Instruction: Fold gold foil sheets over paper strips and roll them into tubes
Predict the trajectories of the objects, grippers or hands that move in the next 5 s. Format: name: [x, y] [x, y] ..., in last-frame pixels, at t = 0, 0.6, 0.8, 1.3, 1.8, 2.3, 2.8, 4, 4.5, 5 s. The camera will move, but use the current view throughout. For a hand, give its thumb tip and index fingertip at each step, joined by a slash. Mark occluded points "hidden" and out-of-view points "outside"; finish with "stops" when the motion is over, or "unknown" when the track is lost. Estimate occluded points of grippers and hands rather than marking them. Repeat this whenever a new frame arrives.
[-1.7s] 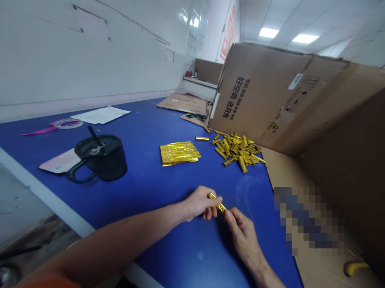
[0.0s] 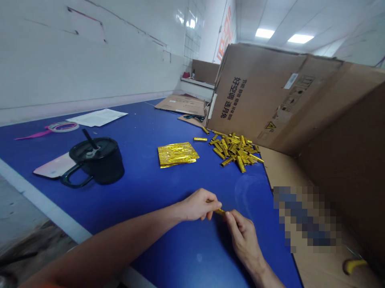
left hand: [221, 203]/[215, 212] [220, 213]/[221, 216] [219, 213]/[218, 216] [218, 197]/[212, 204] [219, 208]/[217, 209] [220, 210]/[217, 211] [219, 194]/[211, 198] [218, 194]/[211, 198] [222, 208]/[218, 214] [220, 197]/[215, 203]
right hand: [227, 215]/[226, 228] [224, 215]/[229, 231] [224, 215]/[229, 231] [227, 213]/[227, 227] [223, 215]/[223, 226] [224, 214]/[225, 230] [227, 212]/[229, 227] [226, 212]/[225, 224] [220, 217]/[218, 226] [225, 214]/[226, 229]

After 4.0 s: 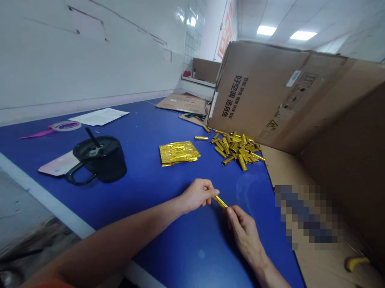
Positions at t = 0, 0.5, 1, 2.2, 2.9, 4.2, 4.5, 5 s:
left hand: [220, 192]/[213, 196] [223, 206]/[219, 212] [221, 194]/[216, 201] [221, 188]/[214, 194] [220, 195]/[219, 196] [226, 206]/[223, 211] [225, 199]/[224, 205] [222, 197]/[223, 201]
right hand: [227, 210]/[226, 221] [221, 215]/[219, 223] [226, 212]/[228, 226] [228, 210]/[228, 223] [236, 203]/[234, 217] [235, 202]/[233, 203] [234, 205]/[234, 203] [232, 205]/[232, 205]

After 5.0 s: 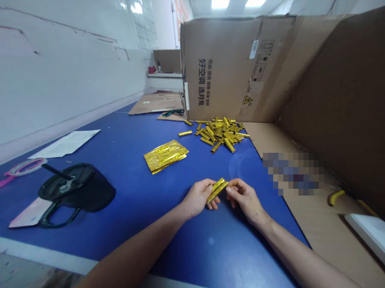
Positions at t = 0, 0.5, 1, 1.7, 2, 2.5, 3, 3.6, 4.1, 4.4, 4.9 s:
gold foil tube: [218, 190] [218, 193] [218, 197] [222, 199] [221, 200] [221, 201] [220, 203] [220, 206] [220, 205] [222, 204] [228, 202]
left hand: [217, 184]/[219, 187] [215, 188]/[221, 189] [220, 190]/[220, 188] [218, 202]/[224, 191] [216, 200]/[221, 188] [222, 201]/[224, 190] [216, 201]/[224, 192] [217, 199]/[227, 193] [218, 197]/[227, 194] [216, 202]/[230, 195] [219, 208]/[234, 190]
right hand: [227, 188]/[228, 188] [225, 190]/[226, 191] [227, 189]/[227, 195] [230, 185]/[230, 194] [229, 186]/[231, 194] [228, 186]/[230, 193] [228, 187]/[230, 196] [226, 190]/[228, 196] [224, 189]/[228, 196] [227, 186]/[230, 194] [232, 185]/[239, 194]

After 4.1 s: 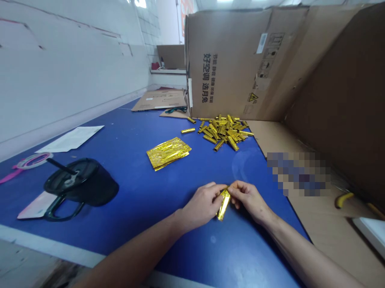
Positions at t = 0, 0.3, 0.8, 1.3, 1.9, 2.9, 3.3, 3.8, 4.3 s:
gold foil tube: [223, 204] [225, 202] [231, 201] [231, 202] [230, 202] [225, 196] [225, 189] [228, 190] [227, 186]
left hand: [221, 196]/[230, 193] [219, 201]/[233, 194] [222, 207]/[237, 189] [223, 206]/[237, 189] [222, 208]/[237, 193] [224, 194]/[228, 191] [224, 195]/[224, 187] [221, 186]/[221, 184] [220, 185]/[220, 184]
right hand: [228, 187]/[231, 195] [230, 185]/[233, 193] [235, 184]/[242, 194] [236, 185]/[243, 194] [231, 183]/[235, 191] [233, 183]/[231, 182] [236, 181]/[236, 185] [233, 186]/[231, 185] [233, 188]/[232, 184]

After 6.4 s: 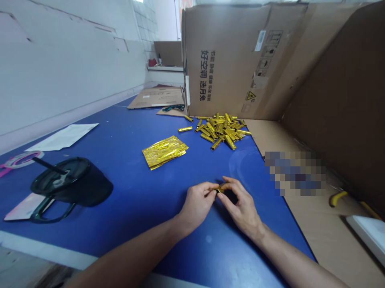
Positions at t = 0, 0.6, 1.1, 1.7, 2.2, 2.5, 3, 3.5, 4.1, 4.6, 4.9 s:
left hand: [215, 193]/[221, 186] [215, 193]/[221, 191] [218, 192]/[222, 189] [218, 188]/[216, 189] [218, 188]/[217, 187] [222, 191]/[219, 185] [219, 186]/[214, 180] [216, 185]/[214, 185] [218, 187]/[214, 190] [218, 187]/[214, 183] [220, 190]/[216, 189]
right hand: [221, 195]/[220, 190] [221, 194]/[219, 191] [223, 191]/[221, 187] [224, 191]/[220, 193] [223, 192]/[220, 190] [224, 193]/[220, 191] [224, 193]/[222, 188] [224, 194]/[222, 189] [222, 195]/[216, 189] [222, 195]/[214, 191] [221, 194]/[216, 198]

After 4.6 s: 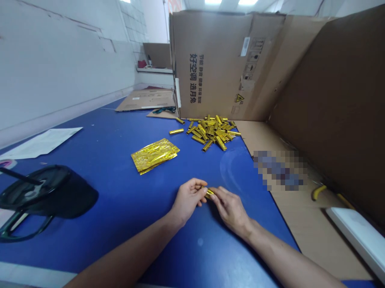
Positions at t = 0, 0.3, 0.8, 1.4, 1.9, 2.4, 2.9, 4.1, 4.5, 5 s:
gold foil tube: [210, 193] [210, 192] [212, 192] [207, 196] [207, 197] [205, 193] [210, 191] [211, 186] stops
left hand: [209, 189]/[205, 185] [211, 192]/[208, 191] [207, 188]/[205, 185] [210, 192]/[210, 195] [210, 192]/[207, 195] [209, 190]/[207, 187] [206, 184]/[204, 185] [203, 182]/[201, 187] [201, 179]/[201, 186] [200, 182]/[199, 184]
right hand: [213, 196]/[205, 193] [212, 196]/[207, 200] [213, 195]/[211, 188] [214, 194]/[209, 203] [214, 194]/[208, 200] [215, 190]/[212, 193] [219, 186]/[217, 187] [219, 186]/[215, 187] [219, 188]/[217, 194] [219, 187]/[217, 193]

